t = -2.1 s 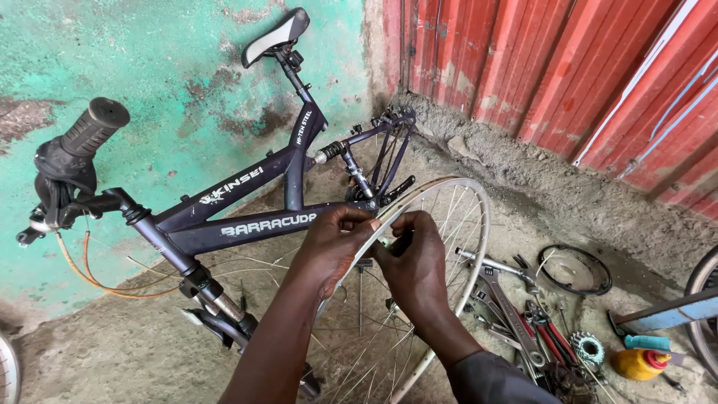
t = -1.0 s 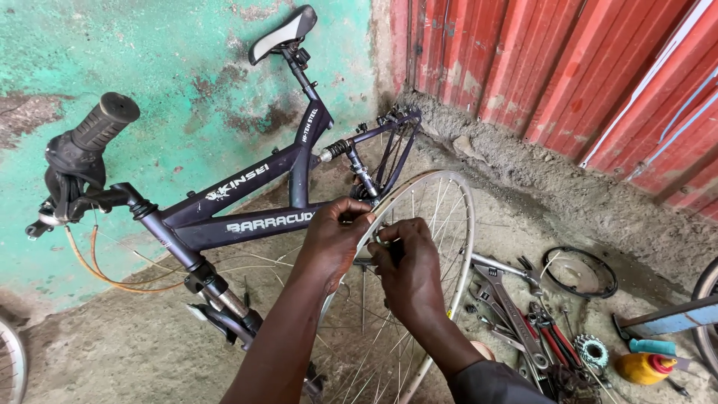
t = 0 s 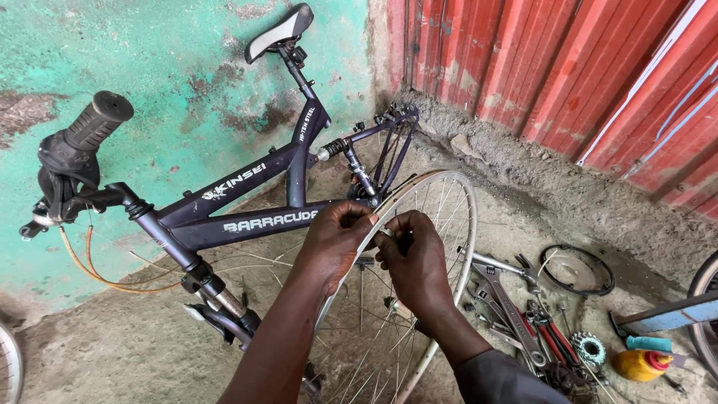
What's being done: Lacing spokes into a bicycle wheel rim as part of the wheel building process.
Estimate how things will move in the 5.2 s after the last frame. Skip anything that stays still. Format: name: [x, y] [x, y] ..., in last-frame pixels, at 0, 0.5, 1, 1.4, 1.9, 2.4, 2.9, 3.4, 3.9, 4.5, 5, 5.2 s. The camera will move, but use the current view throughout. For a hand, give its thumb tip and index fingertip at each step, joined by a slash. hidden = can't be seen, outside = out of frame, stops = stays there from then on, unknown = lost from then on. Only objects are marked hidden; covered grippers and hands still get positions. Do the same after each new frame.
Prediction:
right hand: [381, 240]/[389, 236] [377, 234]/[399, 225] [368, 245]/[373, 241] [379, 240]/[401, 230] [373, 248]/[387, 231] [374, 243]/[375, 236] [375, 247]/[387, 234] [372, 244]/[377, 241] [372, 244]/[390, 233] [379, 240]/[400, 239] [372, 239]/[380, 226] [377, 238]/[386, 235]

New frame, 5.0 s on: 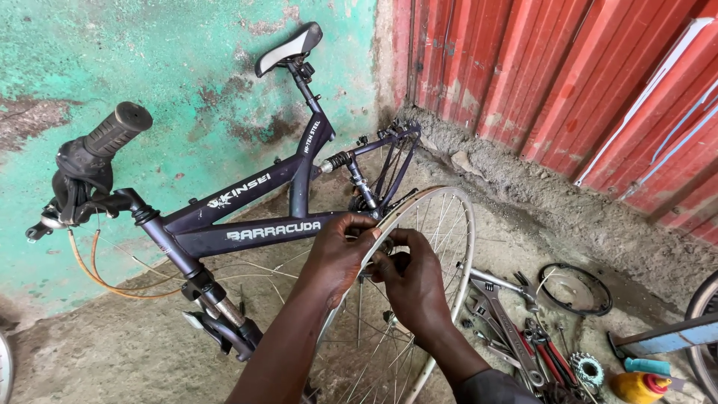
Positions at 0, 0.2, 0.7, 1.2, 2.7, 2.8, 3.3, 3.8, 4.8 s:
small metal spoke wrench: [387, 249] [386, 250] [405, 243] [389, 255] [373, 254] [372, 253] [375, 251] [380, 256] [389, 254]
left hand: [380, 231]/[377, 226] [381, 231]/[381, 225] [349, 237]/[366, 217] [377, 236]/[388, 248] [369, 232]/[375, 228] [370, 232]/[375, 228] [369, 229]/[373, 223] [377, 233]/[375, 232] [377, 235]/[372, 238]
right hand: [375, 253]/[384, 240] [380, 252]/[389, 250] [404, 244]/[403, 251] [391, 262]/[390, 266] [371, 263]/[373, 253] [373, 262]/[373, 252] [372, 260]/[376, 253] [375, 262]/[388, 259] [381, 258]/[401, 247]

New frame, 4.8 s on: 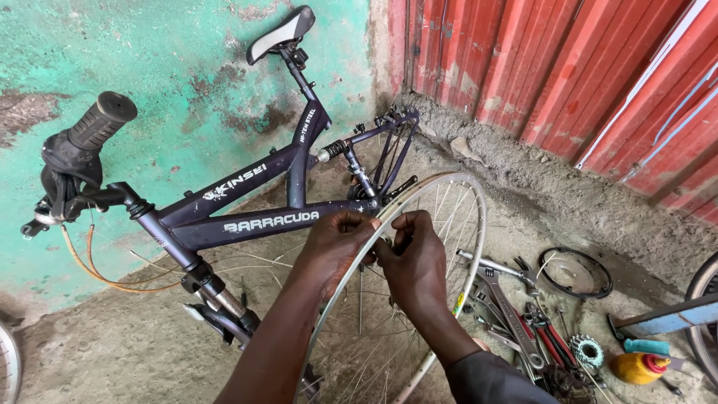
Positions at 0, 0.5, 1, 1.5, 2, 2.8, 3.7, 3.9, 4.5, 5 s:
small metal spoke wrench: [387, 239] [373, 235] [374, 235] [384, 239] [392, 239] [381, 240] [383, 249] [374, 250] [389, 238] [385, 239]
left hand: [374, 221]/[370, 224] [362, 210]/[358, 215] [363, 213]/[358, 214] [378, 218]/[373, 216] [384, 220]/[376, 222] [376, 215]/[371, 215] [377, 233]/[373, 230] [370, 226]/[373, 223] [381, 227]/[381, 222] [373, 230]/[374, 219]
right hand: [379, 244]/[399, 232] [375, 233]/[381, 251] [374, 245]/[377, 240] [368, 253]/[385, 242] [383, 241]/[398, 238] [376, 249]/[388, 245] [372, 259]/[386, 248] [371, 255]/[367, 258] [378, 246]/[393, 235] [375, 248]/[383, 242]

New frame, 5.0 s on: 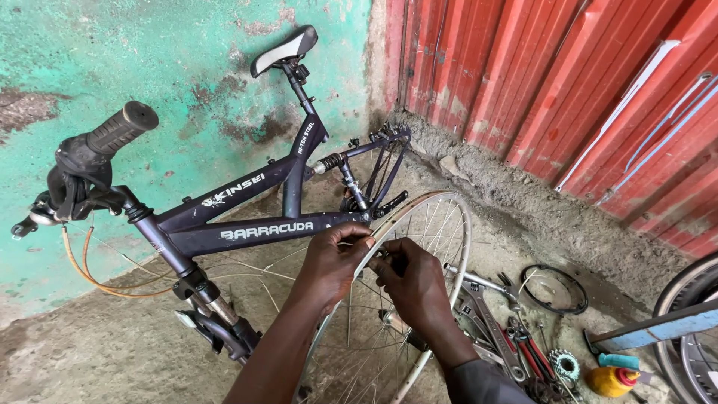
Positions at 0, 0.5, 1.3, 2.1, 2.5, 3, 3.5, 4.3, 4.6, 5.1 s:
silver spoked bicycle wheel: [387, 316] [388, 315] [387, 314] [388, 322] [386, 325] [384, 325] [386, 325] [380, 327] [388, 336] [378, 333]
small metal spoke wrench: [384, 254] [384, 255] [381, 254] [381, 262] [370, 258] [369, 259] [382, 258] [378, 253] [392, 263] [376, 254]
right hand: [374, 261]/[381, 256] [378, 269]/[390, 270] [379, 258]/[380, 263] [380, 269]/[381, 270] [370, 269]/[371, 268] [377, 266]/[373, 264] [370, 266]/[396, 255] [378, 259]/[380, 263] [380, 255]/[397, 254] [377, 270]/[378, 266]

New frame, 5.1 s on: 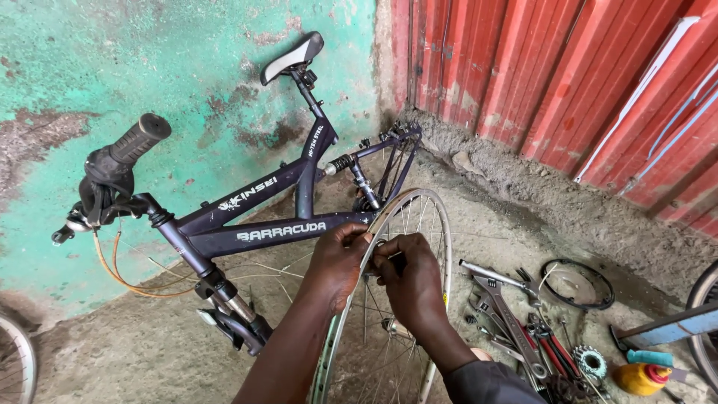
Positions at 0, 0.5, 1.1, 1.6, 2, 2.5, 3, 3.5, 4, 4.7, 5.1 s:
small metal spoke wrench: [379, 246] [381, 246] [392, 251] [384, 246] [396, 247] [384, 246] [400, 253] [383, 248] [401, 254] [401, 251] [393, 245]
left hand: [367, 233]/[371, 230] [368, 234]/[372, 229] [379, 236]/[382, 228] [368, 230]/[374, 225] [381, 237]/[385, 230] [374, 234]/[379, 226] [385, 237]/[389, 231] [371, 232]/[374, 224] [383, 237]/[389, 231] [384, 236]/[389, 230] [379, 232]/[384, 226]
right hand: [380, 261]/[381, 257] [380, 249]/[387, 243] [384, 256]/[399, 252] [382, 251]/[388, 245] [385, 248]/[407, 244] [384, 253]/[388, 249] [385, 250]/[397, 245] [382, 254]/[389, 249] [383, 246]/[398, 249] [384, 250]/[395, 245] [387, 252]/[399, 243]

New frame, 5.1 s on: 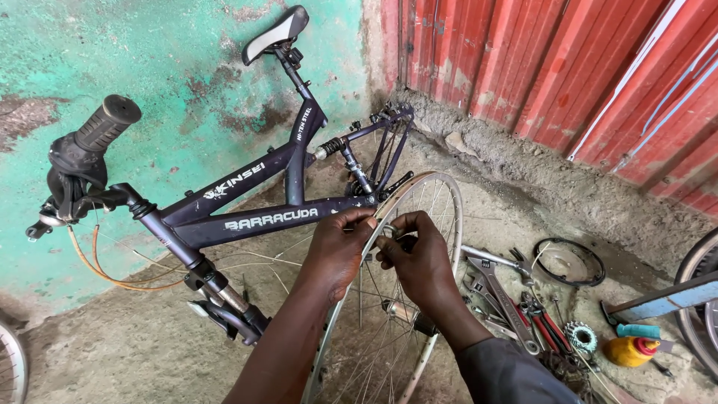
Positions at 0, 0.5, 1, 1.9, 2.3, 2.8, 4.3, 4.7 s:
small metal spoke wrench: [387, 231] [395, 236] [381, 232] [382, 234] [405, 228] [380, 236] [357, 231] [357, 230]
left hand: [372, 218]/[378, 212] [379, 224]/[385, 217] [367, 218]/[373, 213] [362, 220]/[368, 217] [373, 225]/[389, 232] [364, 217]/[364, 232] [347, 212]/[351, 209] [343, 212]/[345, 207]
right hand: [381, 239]/[393, 229] [384, 238]/[400, 228] [382, 239]/[383, 238] [387, 236]/[384, 237] [406, 228]/[406, 230] [382, 246]/[384, 247] [351, 240]/[353, 221] [348, 241]/[357, 221]

